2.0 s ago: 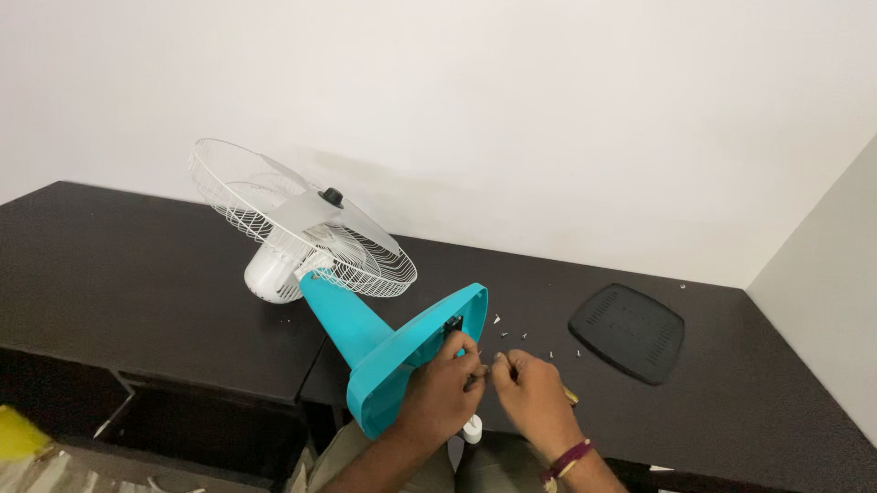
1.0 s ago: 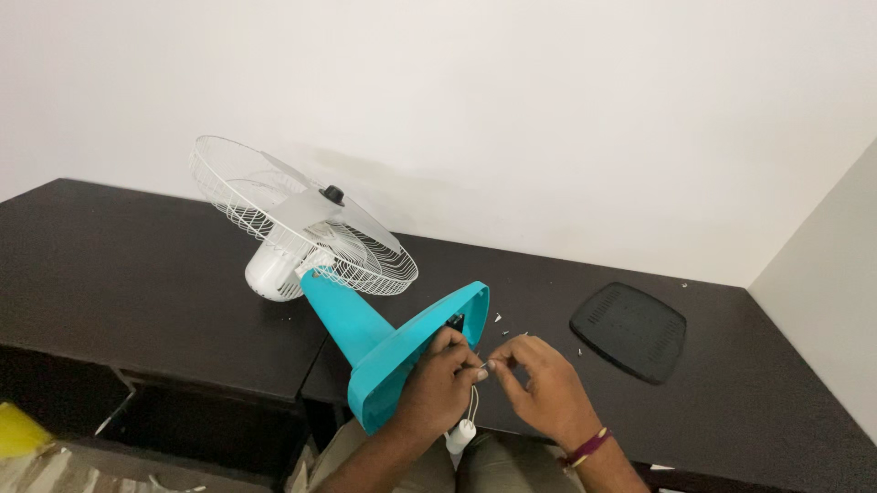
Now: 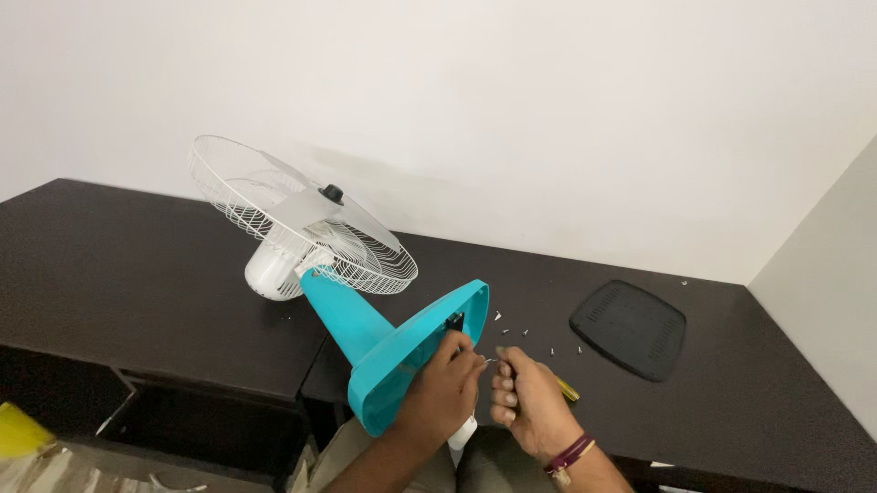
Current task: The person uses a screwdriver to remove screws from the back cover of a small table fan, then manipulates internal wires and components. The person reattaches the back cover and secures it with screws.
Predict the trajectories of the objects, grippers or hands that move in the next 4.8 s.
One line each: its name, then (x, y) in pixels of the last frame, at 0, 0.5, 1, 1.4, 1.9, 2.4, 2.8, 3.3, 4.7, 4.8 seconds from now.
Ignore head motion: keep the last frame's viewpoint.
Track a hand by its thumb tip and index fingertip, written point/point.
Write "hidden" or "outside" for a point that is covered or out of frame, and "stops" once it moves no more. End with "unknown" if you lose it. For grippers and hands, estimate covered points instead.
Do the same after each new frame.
teal and white table fan: (343, 310) (340, 313) (344, 311) (346, 309) (340, 307) (346, 282) (358, 280) (366, 286) stops
white capacitor with wires: (463, 433) (464, 419) (483, 387) (464, 383) (436, 376) (437, 339) (449, 322) (475, 321) hidden hidden
left hand: (482, 370)/(475, 371) (471, 348)/(463, 348) (476, 353)/(473, 345) (484, 368)/(478, 341) (409, 366)/(396, 328) (413, 302)/(404, 275) (454, 296)/(440, 258) (475, 301)/(448, 269) (478, 310)/(454, 280) (480, 311)/(452, 279)
right hand: (504, 353)/(513, 375) (455, 411)/(460, 410) (477, 393)/(479, 376) (461, 381)/(456, 372) (445, 383)/(444, 364) (449, 349)/(455, 332) (453, 337)/(460, 315) (446, 356)/(429, 343) (456, 372)/(450, 346) (455, 371)/(449, 347)

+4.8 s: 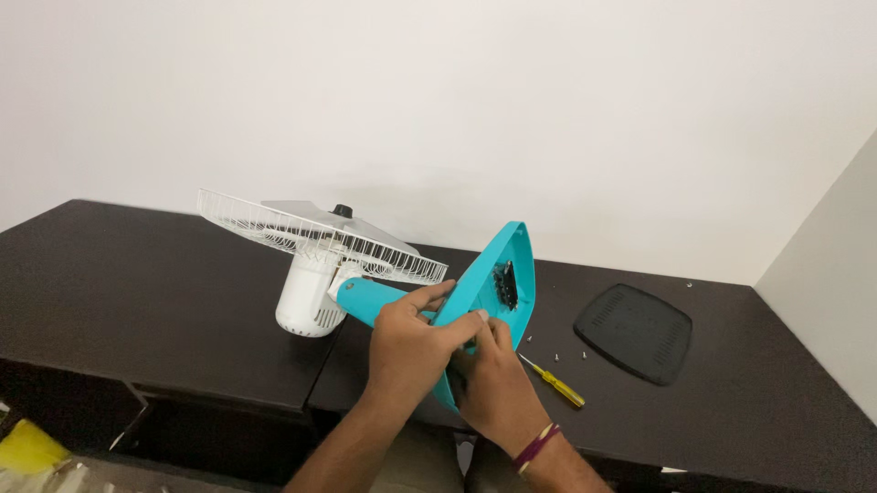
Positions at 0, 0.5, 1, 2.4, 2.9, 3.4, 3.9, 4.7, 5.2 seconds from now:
black plastic base cover: (633, 333) (633, 333) (633, 333) (644, 338) (640, 336) (648, 273) (546, 336) (509, 332) (503, 330)
left hand: (478, 316)/(452, 285) (479, 320)/(451, 287) (486, 329)/(456, 296) (485, 333)/(456, 294) (488, 334)/(456, 296) (490, 330)/(454, 295) (492, 330)/(464, 294) (504, 343)/(475, 299) (492, 339)/(473, 294)
right hand: (457, 377)/(451, 353) (477, 336)/(477, 319) (462, 352)/(461, 350) (631, 360)/(639, 364) (613, 350)/(647, 336) (725, 268)/(745, 277) (616, 280)/(605, 266) (540, 267)/(537, 265) (538, 266)/(541, 260)

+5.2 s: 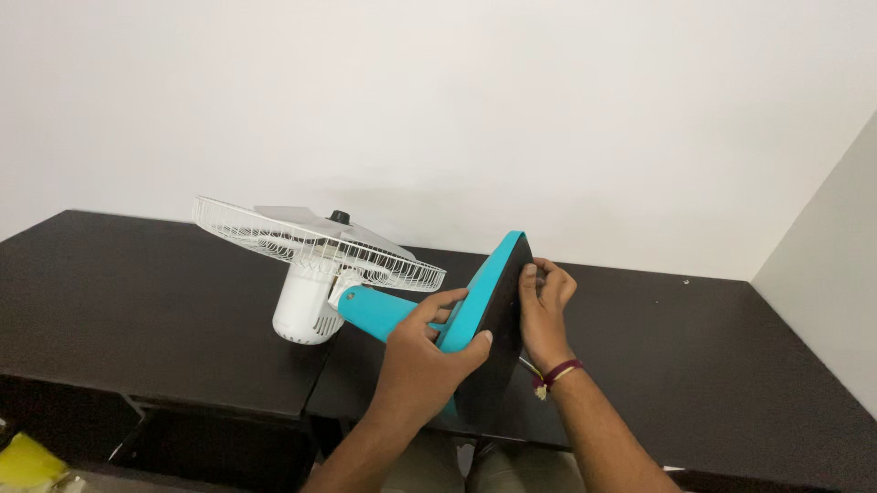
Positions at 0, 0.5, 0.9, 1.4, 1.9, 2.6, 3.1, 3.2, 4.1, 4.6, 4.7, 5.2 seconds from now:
black plastic base cover: (499, 330) (498, 333) (502, 331) (501, 333) (501, 331) (526, 329) (529, 300) (523, 313) (505, 338) (502, 350) (507, 354) (497, 344)
left hand: (488, 339)/(468, 296) (484, 332)/(466, 292) (489, 336)/(464, 294) (485, 323)/(465, 301) (477, 326)/(466, 300) (484, 339)/(464, 294) (490, 341)/(468, 297) (493, 339)/(470, 294) (499, 374)/(488, 301) (471, 362)/(482, 297) (466, 363)/(483, 294) (465, 354)/(474, 291)
right hand: (532, 267)/(534, 261) (527, 301)/(494, 319) (529, 296)/(520, 319) (531, 296)/(494, 313) (538, 295)/(499, 311) (565, 280)/(571, 261) (541, 294)/(521, 292) (532, 302)/(511, 301) (503, 334)/(487, 324) (487, 339)/(480, 319) (492, 329)/(489, 306) (506, 312)/(543, 321)

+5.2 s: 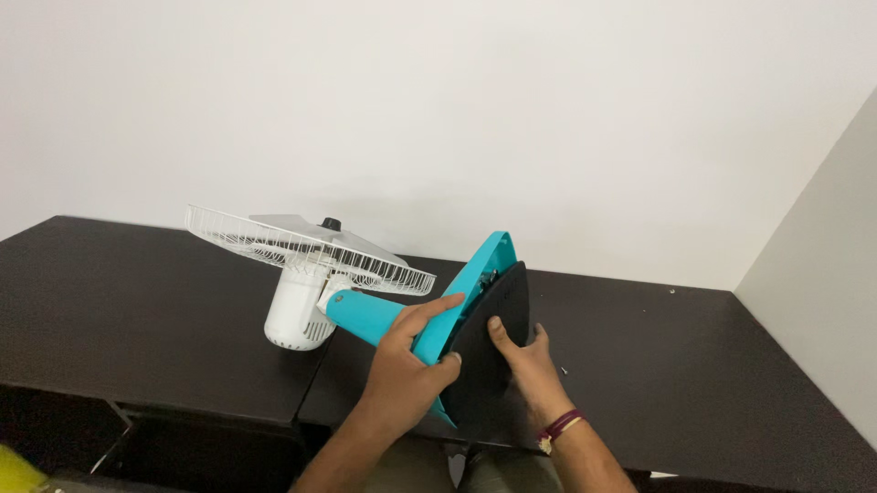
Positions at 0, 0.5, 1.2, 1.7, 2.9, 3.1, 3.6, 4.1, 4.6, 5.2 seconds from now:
teal and white table fan: (363, 315) (324, 281) (324, 291) (323, 272) (327, 274) (325, 270) (327, 269) (329, 268) (338, 268) (343, 266)
black plastic base cover: (486, 353) (426, 306) stops
left hand: (454, 363)/(463, 300) (387, 329)/(353, 266) (361, 332)/(350, 293) (332, 319)/(314, 295) (305, 303)/(337, 275) (308, 307)/(334, 275) (359, 310)/(340, 282) (358, 317)/(343, 282) (359, 310)/(344, 280) (365, 321)/(356, 284)
right hand: (495, 321)/(533, 330) (461, 292)/(498, 281) (467, 289)/(508, 265) (475, 293)/(531, 279) (492, 298)/(505, 298) (485, 296)/(503, 300) (479, 304)/(516, 301) (463, 304)/(518, 312) (459, 305)/(516, 308) (462, 312)/(521, 307)

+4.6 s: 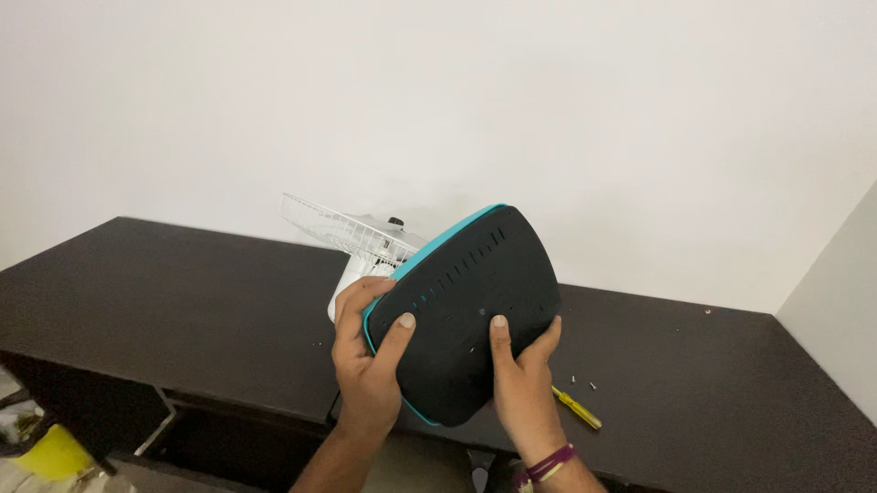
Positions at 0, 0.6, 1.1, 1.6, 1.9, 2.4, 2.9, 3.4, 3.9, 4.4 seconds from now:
teal and white table fan: (386, 277) (391, 275) (394, 294) (389, 295) (388, 304) stops
black plastic base cover: (466, 315) (470, 318) (478, 333) (463, 344) (465, 353) (467, 345) stops
left hand: (407, 318)/(395, 288) (412, 329)/(405, 293) (439, 339)/(425, 311) (427, 355)/(403, 308) (431, 366)/(409, 325) (430, 357)/(407, 320) (430, 358)/(407, 321) (440, 369)/(396, 316) stops
right hand: (501, 320)/(557, 326) (504, 326)/(563, 325) (510, 335)/(558, 335) (494, 348)/(513, 349) (495, 353)/(558, 328) (495, 347)/(556, 308) (502, 346)/(557, 302) (520, 338)/(567, 303) (588, 393)/(590, 381) (590, 395)/(585, 387)

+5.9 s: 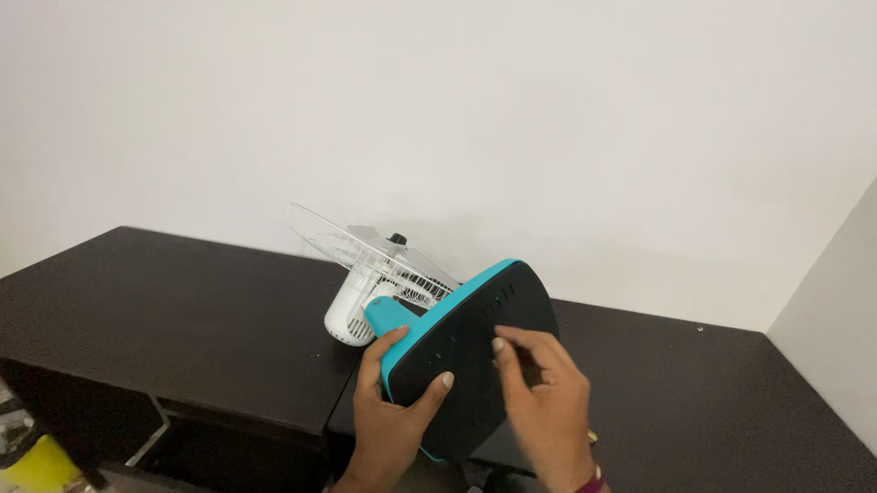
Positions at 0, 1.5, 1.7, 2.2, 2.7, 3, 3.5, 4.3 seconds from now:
black plastic base cover: (471, 357) (482, 350) (482, 352) (486, 348) (489, 342) (491, 340) (490, 339) (477, 359)
small silver screw: (496, 336) (402, 380) (401, 382) hidden hidden hidden (406, 381) (407, 381)
right hand: (502, 350)/(498, 335) (403, 399)/(413, 390) (401, 400)/(411, 390) (401, 391)/(410, 388) (413, 383)/(415, 388) (401, 379)/(421, 384) (400, 387)/(426, 379) (489, 348)/(496, 340)

